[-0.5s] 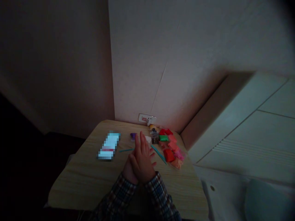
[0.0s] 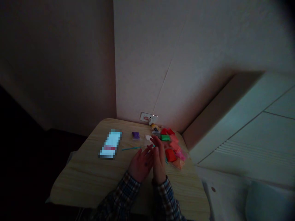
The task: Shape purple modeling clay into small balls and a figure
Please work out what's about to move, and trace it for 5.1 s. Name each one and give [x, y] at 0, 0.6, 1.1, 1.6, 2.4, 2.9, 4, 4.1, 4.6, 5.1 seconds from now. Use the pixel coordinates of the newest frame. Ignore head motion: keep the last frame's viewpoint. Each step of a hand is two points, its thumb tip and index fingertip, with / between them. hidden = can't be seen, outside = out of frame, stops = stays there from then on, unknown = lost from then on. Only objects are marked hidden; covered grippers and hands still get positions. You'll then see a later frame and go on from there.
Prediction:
purple clay lump: hidden hidden hidden hidden [139, 150] [139, 158] [139, 158] [139, 158] [139, 158] [140, 154]
right hand: [155, 148]/[155, 138] [138, 161]/[136, 158] [148, 158]/[146, 156] [147, 158]/[147, 153] [157, 155]/[153, 152] [156, 155]/[152, 153] stops

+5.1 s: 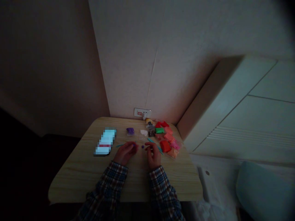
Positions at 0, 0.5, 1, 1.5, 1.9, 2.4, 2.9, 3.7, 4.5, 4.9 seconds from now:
small purple clay ball: [143, 147] [143, 147] [143, 147] [143, 147] [143, 147] [143, 146] [144, 142] [150, 145] [153, 148] [151, 149]
left hand: [134, 146]/[134, 144] [134, 146]/[134, 146] [139, 151]/[138, 151] [134, 147]/[133, 143] [136, 154]/[138, 147] [134, 152]/[137, 147] [134, 150]/[135, 145] [131, 148]/[134, 145] [134, 153]/[136, 146] [133, 153]/[136, 147]
right hand: [149, 148]/[146, 145] [147, 148]/[144, 145] [139, 154]/[137, 149] [149, 146]/[148, 147] [147, 149]/[147, 149] [145, 148]/[144, 145] [144, 146]/[145, 143] [152, 149]/[150, 147] [154, 145]/[152, 146] [151, 147]/[151, 148]

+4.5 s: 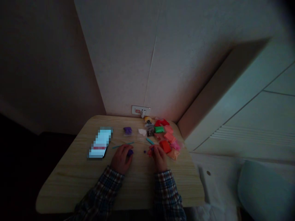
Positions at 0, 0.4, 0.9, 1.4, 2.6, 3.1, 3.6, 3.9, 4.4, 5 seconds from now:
small purple clay ball: [152, 150] [150, 152] hidden hidden hidden [139, 151] stops
right hand: [154, 147]/[151, 148] [150, 149]/[150, 150] [150, 149]/[148, 149] [148, 150]/[148, 150] [150, 147]/[145, 152] [145, 149]/[142, 150] [145, 150]/[144, 149] [145, 150]/[146, 149] [147, 149]/[145, 150] [148, 149]/[146, 150]

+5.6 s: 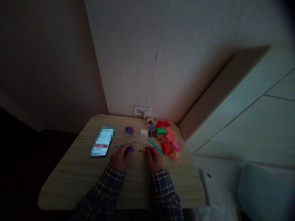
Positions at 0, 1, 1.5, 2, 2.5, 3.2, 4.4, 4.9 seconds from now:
left hand: [129, 151]/[131, 146] [130, 151]/[131, 146] [131, 151]/[131, 149] [131, 151]/[132, 149] [131, 152]/[133, 150] [134, 155]/[136, 146] [135, 155]/[136, 151] [135, 154]/[135, 152]
right hand: [148, 149]/[146, 149] [147, 150]/[146, 149] [146, 146]/[144, 147] [146, 149]/[143, 147] [145, 148]/[142, 145] [137, 154]/[136, 151] stops

